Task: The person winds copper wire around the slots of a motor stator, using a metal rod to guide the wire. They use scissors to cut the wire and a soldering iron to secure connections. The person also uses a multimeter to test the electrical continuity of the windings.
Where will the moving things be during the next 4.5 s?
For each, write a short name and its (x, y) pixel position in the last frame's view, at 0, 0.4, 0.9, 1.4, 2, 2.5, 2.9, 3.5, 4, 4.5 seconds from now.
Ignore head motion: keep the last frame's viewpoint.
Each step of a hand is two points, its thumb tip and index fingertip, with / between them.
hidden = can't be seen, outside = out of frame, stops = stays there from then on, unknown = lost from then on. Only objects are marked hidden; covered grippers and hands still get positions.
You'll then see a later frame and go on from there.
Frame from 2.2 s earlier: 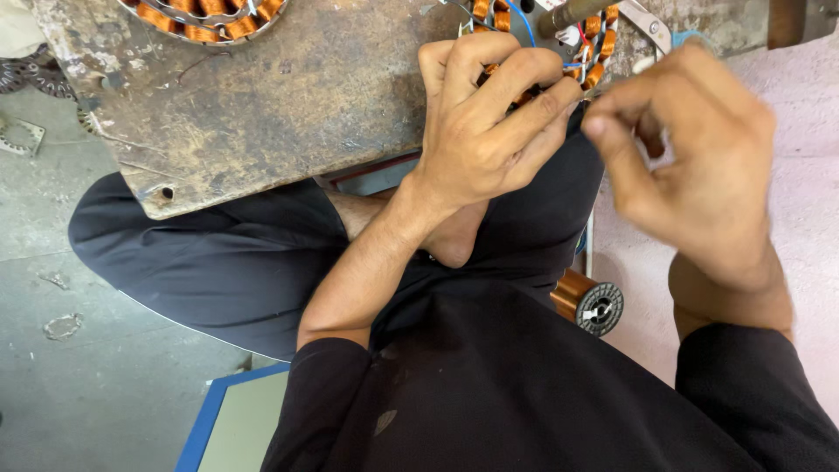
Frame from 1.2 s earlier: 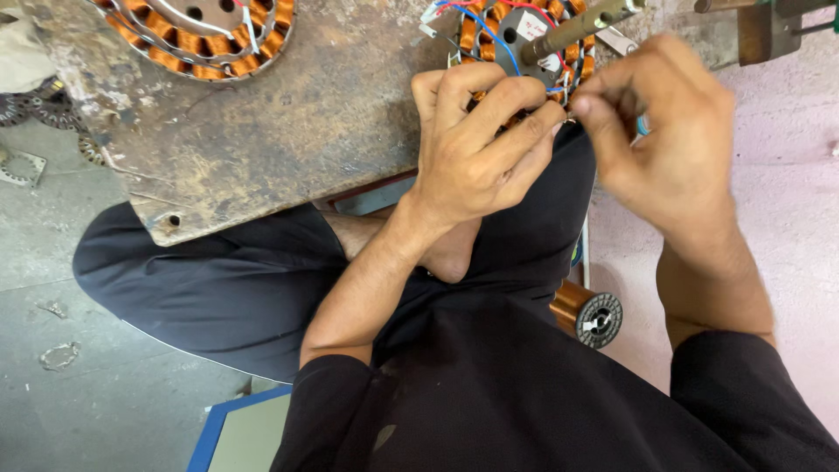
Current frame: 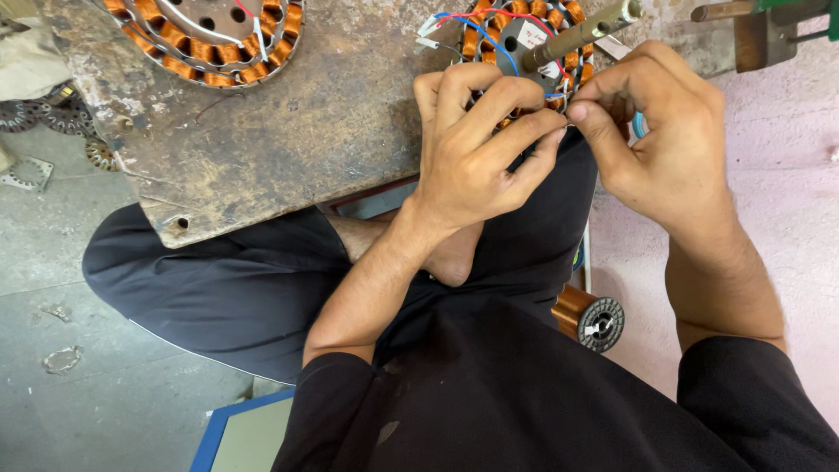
blue-handled scissors: (619, 51) (619, 51) (619, 51) (619, 51) (619, 51) (619, 51) (619, 51) (619, 51) (619, 51) (648, 61)
right hand: (576, 103)/(591, 103) (573, 120)/(592, 123) (577, 105)/(590, 108) (576, 105)/(589, 101) (574, 118)/(589, 118) (582, 133)/(591, 125) (575, 137)/(581, 129) (577, 129)/(589, 126) (592, 100)/(608, 98) (658, 116)/(684, 85)

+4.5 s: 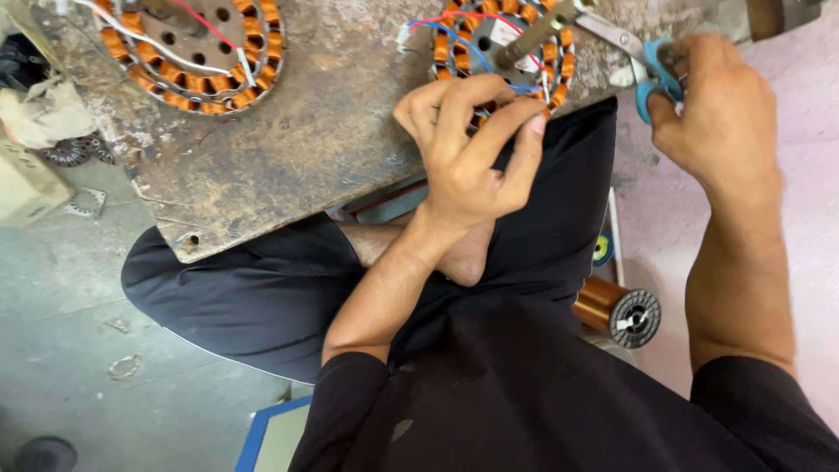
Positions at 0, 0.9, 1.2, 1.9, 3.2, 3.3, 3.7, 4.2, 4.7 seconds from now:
copper-wound stator with grey hub and red and blue leads: (503, 59) (499, 96) (499, 99) (499, 84) outside outside outside hidden hidden
blue-handled scissors: (629, 45) (635, 229) (639, 227) (736, 152) outside stops
copper-wound stator with brass-coloured hub: hidden hidden hidden hidden hidden hidden (540, 7) outside outside
left hand: (540, 119)/(538, 108) (567, 125)/(579, 111) (570, 126)/(581, 112) (580, 136)/(584, 102) unknown
right hand: (656, 99)/(680, 65) (698, 277)/(624, 304) (699, 272)/(627, 297) (689, 225)/(647, 215) unknown

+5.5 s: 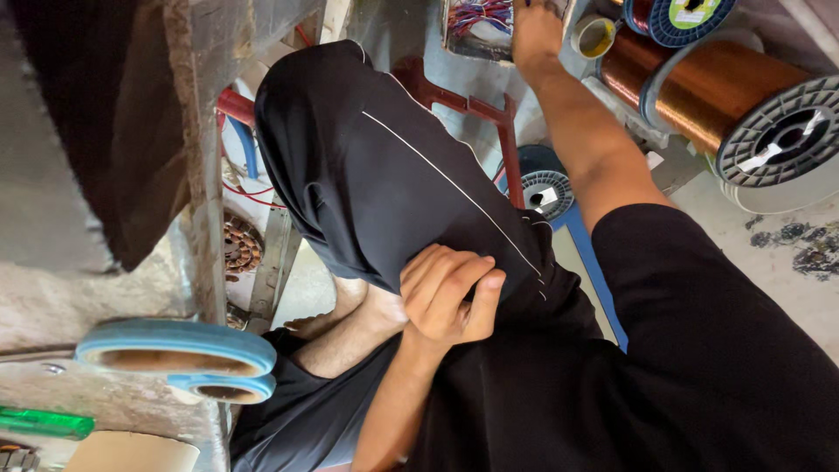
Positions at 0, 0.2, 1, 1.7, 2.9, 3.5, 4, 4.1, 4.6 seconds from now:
red, blue and white lead wire bundle: hidden hidden hidden (612, 106) (424, 440) (411, 409) (390, 433) (389, 437) (389, 458)
left hand: (500, 266)/(485, 261) (492, 255)/(477, 252) (512, 234)/(500, 234) (552, 265)/(527, 210) outside (381, 466)/(356, 453) outside outside outside
right hand: (522, 9)/outside (511, 14)/outside (508, 59)/(476, 17) (645, 184)/(661, 131) outside outside outside outside outside

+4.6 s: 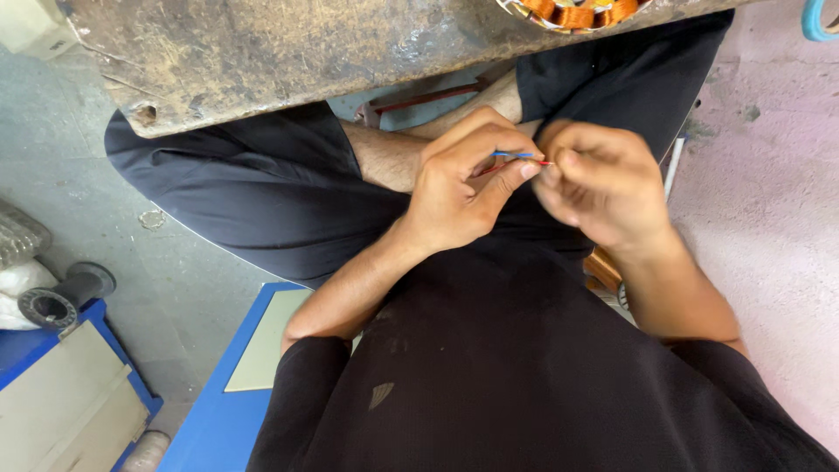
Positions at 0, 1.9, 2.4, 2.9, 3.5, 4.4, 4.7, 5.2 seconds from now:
copper-wound stator with brass-coloured hub: (572, 10) (572, 10) (572, 10) outside outside outside outside outside
red, blue and white lead wire bundle: (509, 160) (497, 147) (413, 51) outside stops
left hand: (535, 163)/(533, 150) (521, 152)/(517, 146) outside (558, 23)/outside outside outside outside outside
right hand: (568, 157)/(559, 166) (546, 161)/(571, 145) (745, 2)/(742, 24) outside outside outside outside outside

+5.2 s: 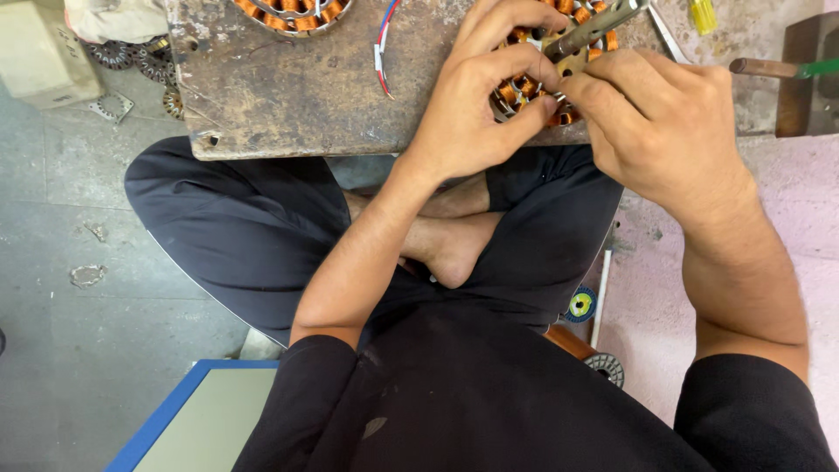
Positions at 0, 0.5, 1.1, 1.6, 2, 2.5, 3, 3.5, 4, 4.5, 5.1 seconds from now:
copper-wound stator with brass-coloured hub: (553, 56) (552, 61) (555, 62) (554, 61) (562, 60) (639, 46) (566, 57) (599, 73) (565, 70) (560, 61) (545, 55)
left hand: (544, 105)/(546, 89) (549, 100)/(549, 86) (555, 98)/(557, 88) (547, 107)/(554, 90) (563, 103)/(570, 87) (593, 112)/(613, 37) (484, 54)/(513, 18) (552, 116)/(547, 49) (543, 118)/(560, 74) (545, 97)/(538, 80) (539, 96)/(526, 83)
right hand: (587, 87)/(577, 84) (589, 101)/(563, 91) (594, 84)/(580, 93) (601, 90)/(578, 95) (600, 89)/(594, 89) (587, 176)/(605, 128) (526, 142)/(575, 84) (553, 169)/(583, 135) (579, 156)/(608, 150) (581, 91)/(571, 89) (577, 95)/(565, 94)

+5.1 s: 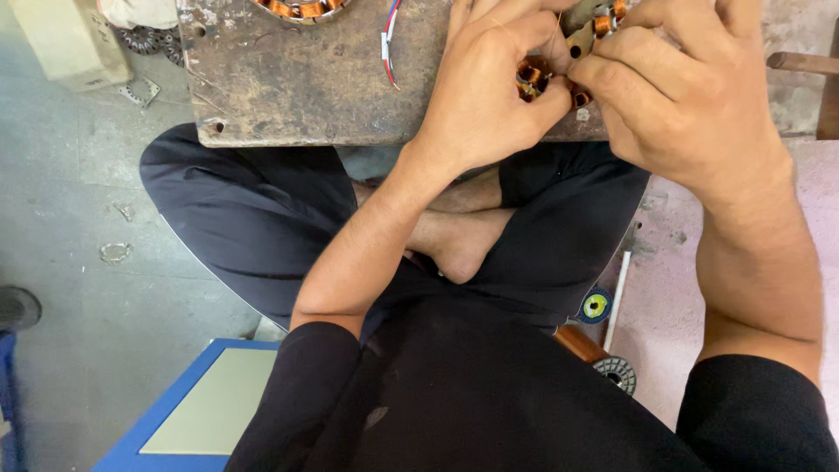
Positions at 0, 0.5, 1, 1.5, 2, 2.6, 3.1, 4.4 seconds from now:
copper-wound stator with brass-coloured hub: (570, 42) (563, 51) (561, 52) (558, 57) (561, 59) (547, 57) (541, 58) (537, 56)
left hand: (561, 86)/(547, 73) (556, 90)/(547, 76) (553, 84)/(546, 71) (553, 88)/(546, 77) (558, 91)/(548, 83) (546, 87)/(538, 73) (540, 90)/(535, 73) (547, 98)/(544, 79)
right hand: (602, 86)/(589, 85) (596, 82)/(585, 84) (618, 78)/(583, 79) (614, 75)/(585, 76) (618, 87)/(600, 89) (590, 99)/(589, 93) (578, 95)/(577, 90) (583, 98)/(596, 93)

